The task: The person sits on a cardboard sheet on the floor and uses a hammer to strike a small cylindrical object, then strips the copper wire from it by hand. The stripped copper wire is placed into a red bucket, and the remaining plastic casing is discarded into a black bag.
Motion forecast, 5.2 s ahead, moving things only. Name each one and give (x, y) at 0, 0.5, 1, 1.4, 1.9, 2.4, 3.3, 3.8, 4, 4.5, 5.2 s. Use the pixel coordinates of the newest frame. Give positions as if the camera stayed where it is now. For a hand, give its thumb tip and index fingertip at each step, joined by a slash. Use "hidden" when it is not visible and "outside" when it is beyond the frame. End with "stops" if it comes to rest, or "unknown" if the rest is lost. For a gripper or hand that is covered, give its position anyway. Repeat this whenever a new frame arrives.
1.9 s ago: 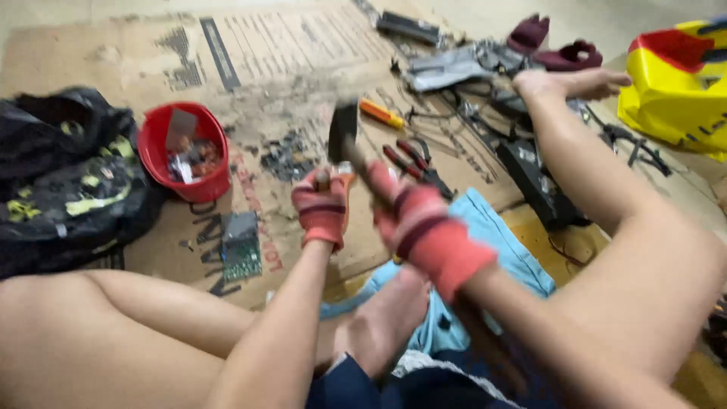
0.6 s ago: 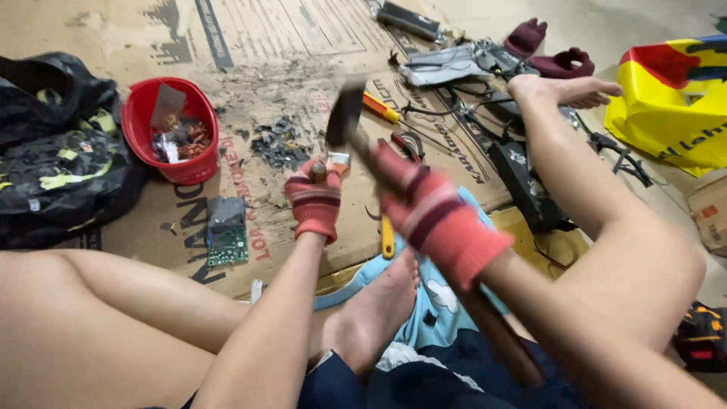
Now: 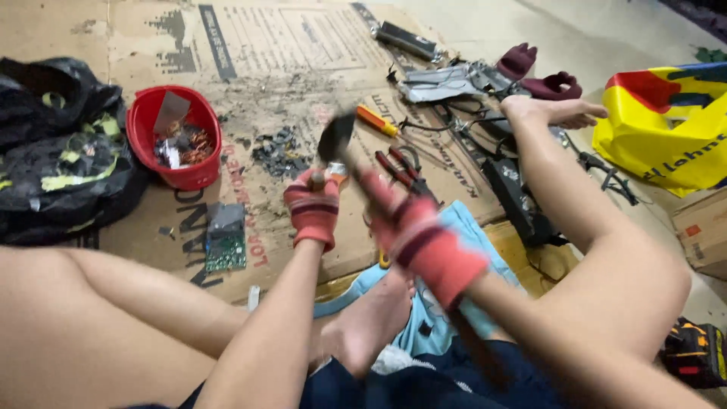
hammer with wooden handle: (392, 216) (430, 108) (402, 196) (425, 147) (400, 233) (419, 125) (374, 208) (370, 212) stops
screwdriver with wrapped beige handle: (318, 180) (325, 179) (316, 189) (322, 189) (316, 179) (313, 183) (233, 223) (217, 212) (218, 212) (232, 213) (215, 226)
small yellow-taped copper coil: hidden hidden hidden hidden hidden hidden (278, 232) (268, 237) (274, 238) (285, 237) (334, 220)
left hand: (331, 176)/(328, 176) (335, 180)/(330, 174) (334, 180)/(331, 177) (332, 184)/(328, 183) (326, 180)/(324, 177) (324, 181)/(324, 184) (185, 180)/(197, 204) (214, 174)/(224, 187) (208, 175)/(222, 189) (224, 182)/(218, 181) (174, 211)/(186, 218)
right hand: (377, 208)/(358, 164) (404, 154)/(399, 102) (439, 165)/(423, 136) (401, 160)/(389, 98) (378, 219)/(371, 171) (391, 145)/(383, 118) (380, 221)/(370, 187) (272, 234)/(268, 235) (289, 231)/(278, 232) (286, 227)/(283, 243) (332, 205)/(327, 218)

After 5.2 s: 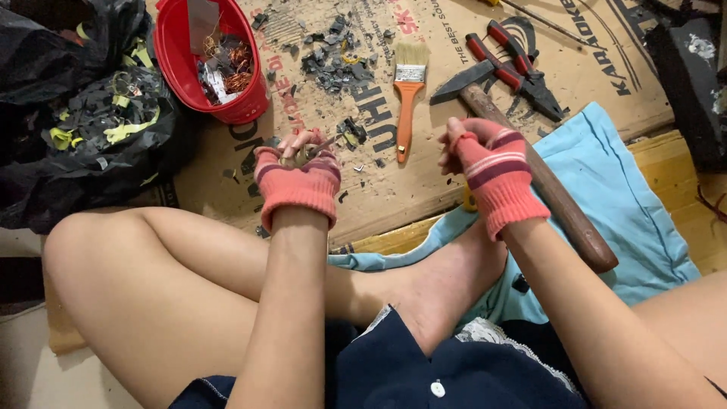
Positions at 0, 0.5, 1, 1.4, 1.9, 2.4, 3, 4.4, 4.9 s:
hammer with wooden handle: (532, 161) (532, 161) (532, 161) (529, 148) (463, 114) (449, 108) (437, 79) (436, 84) (453, 79)
screwdriver with wrapped beige handle: (309, 152) (340, 141) (396, 136) (363, 120) (368, 121) (361, 119) (369, 120) (363, 119) (364, 116)
small yellow-taped copper coil: (452, 139) (403, 130) (440, 109) (378, 88) (383, 91) (377, 92) (384, 92) stops
left hand: (265, 138)/(278, 147) (263, 109)/(292, 129) (398, 154)/(377, 157) (395, 136)/(372, 147) (389, 120)/(371, 133) (378, 125)/(363, 136) (378, 129)/(366, 138) (379, 145)/(360, 144) (375, 139)/(361, 144)
right hand: (450, 120)/(442, 138) (384, 138)/(388, 117) (470, 152)/(493, 73) (523, 163)/(541, 144) (460, 88)/(456, 25) (464, 101)/(455, 66) (462, 94)/(470, 58) (449, 92)/(436, 36) (476, 84)/(463, 27)

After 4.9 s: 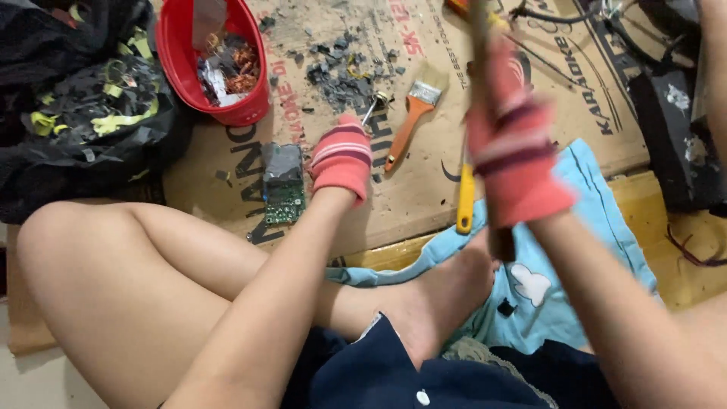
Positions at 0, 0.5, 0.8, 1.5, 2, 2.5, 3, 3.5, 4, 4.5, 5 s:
hammer with wooden handle: (484, 97) (448, 161) (479, 99) (513, 116) (458, 160) (464, 100) (460, 151) (450, 132) (495, 117) (465, 110) (455, 136)
screwdriver with wrapped beige handle: (362, 124) (364, 136) (364, 133) (362, 127) (370, 128) (370, 125) (373, 136) (376, 130) (361, 113) (361, 122) (362, 121)
small yellow-taped copper coil: (382, 99) (383, 111) (382, 108) (382, 104) (390, 96) (386, 98) (386, 114) (390, 105) (366, 85) (365, 98) (375, 83)
left hand: (371, 147)/(355, 150) (367, 139)/(357, 148) (362, 133)/(355, 146) (351, 128)/(353, 146) (372, 139)/(359, 129) (357, 132)/(364, 151) (367, 144)/(361, 141) (374, 142)/(373, 149) (367, 116)/(373, 129) (356, 119)/(361, 143) (356, 110)/(365, 125)
right hand: (481, 105)/(478, 52) (448, 156)/(437, 134) (471, 119)/(468, 86) (492, 133)/(490, 79) (457, 174)/(459, 125) (461, 116)/(466, 78) (479, 147)/(463, 103) (448, 148)/(430, 120) (492, 110)/(485, 66) (458, 108)/(456, 70) (457, 153)/(453, 114)

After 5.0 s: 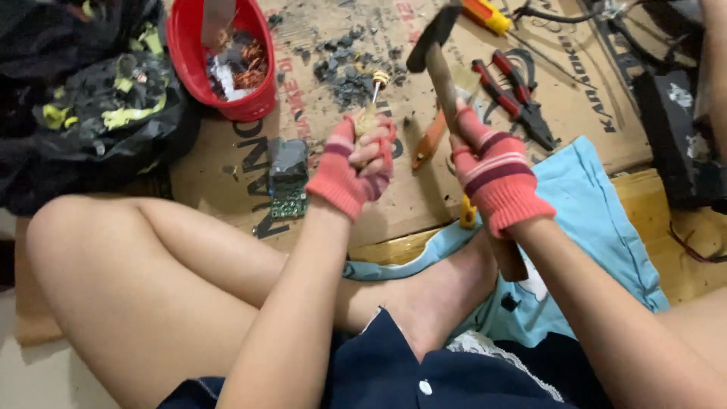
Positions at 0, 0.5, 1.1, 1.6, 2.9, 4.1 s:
hammer with wooden handle: (460, 131) (505, 117) stops
screwdriver with wrapped beige handle: (368, 116) (378, 153) (386, 161) (398, 174) (304, 177) (338, 164)
small yellow-taped copper coil: (381, 78) (411, 93) (424, 108) (430, 117) (315, 124) (361, 111)
left hand: (362, 105)/(371, 120) (372, 144)/(376, 173) (380, 146)/(377, 183) (387, 158)/(391, 196) (314, 183)/(310, 179) (341, 189)/(321, 164)
right hand: (462, 148)/(458, 110) (452, 106)/(450, 81) (430, 116)/(434, 130) (445, 130)/(450, 142) (344, 64)/(347, 74) (359, 146)/(349, 147)

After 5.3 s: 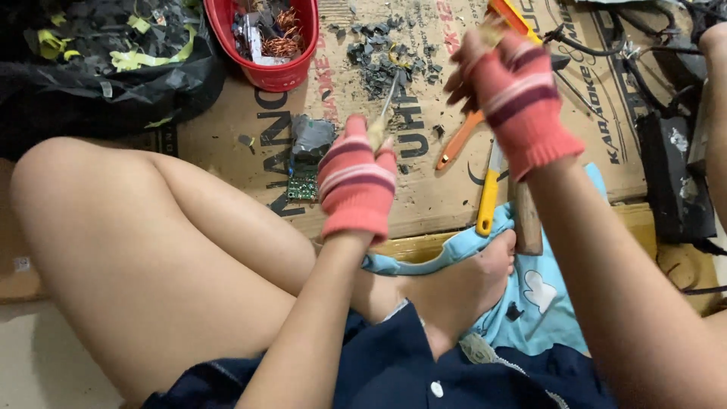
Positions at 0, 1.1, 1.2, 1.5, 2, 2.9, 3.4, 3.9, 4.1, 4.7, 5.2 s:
screwdriver with wrapped beige handle: (378, 127) hidden hidden hidden hidden (432, 150) stops
small yellow-taped copper coil: (488, 36) (549, 184) (551, 176) (545, 156) (547, 138) (521, 174) (505, 141) (533, 131) (526, 143) (517, 157) (491, 145)
tangle of copper wire: hidden hidden hidden (531, 143) (497, 104) outside hidden hidden hidden hidden hidden
tangle of copper wire: hidden hidden hidden hidden hidden hidden hidden hidden hidden (482, 140) (453, 196)
left hand: (382, 142)/(372, 123) (525, 172)/(550, 182) (534, 170)/(552, 171) (504, 146)/(525, 146) (468, 63)/(477, 54) outside (450, 126)/(473, 93) (510, 129)/(499, 152) (510, 135)/(498, 168) (509, 140)/(487, 142) (476, 122)/(477, 139)
right hand: (473, 38)/(456, 48) (532, 205)/(506, 167) (516, 190)/(511, 148) (517, 166)/(516, 145) (530, 139)/(515, 146) (516, 176)/(500, 199) (534, 147)/(504, 189) (581, 144)/(550, 173) (580, 140)/(537, 147) (540, 152)/(510, 167) (517, 150)/(487, 156)

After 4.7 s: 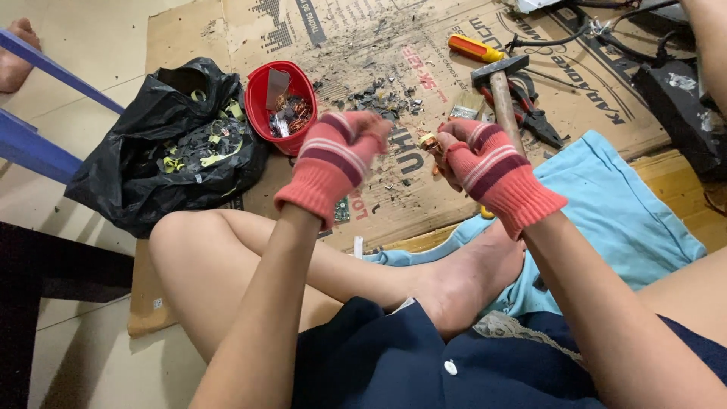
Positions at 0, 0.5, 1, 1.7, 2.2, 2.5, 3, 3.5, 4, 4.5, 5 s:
small yellow-taped copper coil: (431, 142) (403, 140) (399, 146) (414, 135) (449, 124) (468, 113) (441, 126) (438, 128) (441, 127) (449, 122) (461, 117)
tangle of copper wire: (381, 136) (390, 180) (395, 177) (400, 160) (368, 159) (360, 157) hidden hidden hidden hidden hidden
left hand: (391, 129)/(391, 137) (382, 130)/(384, 138) (358, 126)/(377, 139) (411, 126)/(397, 124) (344, 125)/(355, 129) (340, 114)/(354, 120) (387, 114)/(382, 113) (437, 137)/(438, 131) (441, 135)/(435, 124) (422, 120)/(418, 115) (432, 134)/(433, 135)
right hand: (442, 133)/(432, 151) (426, 138)/(413, 150) (423, 142)/(414, 150) (422, 147)/(419, 147) (455, 129)/(460, 125) (478, 116)/(476, 107) (449, 125)/(450, 121) (448, 129)/(448, 125) (450, 128)/(453, 131) (461, 125)/(461, 117) (476, 110)/(474, 105)

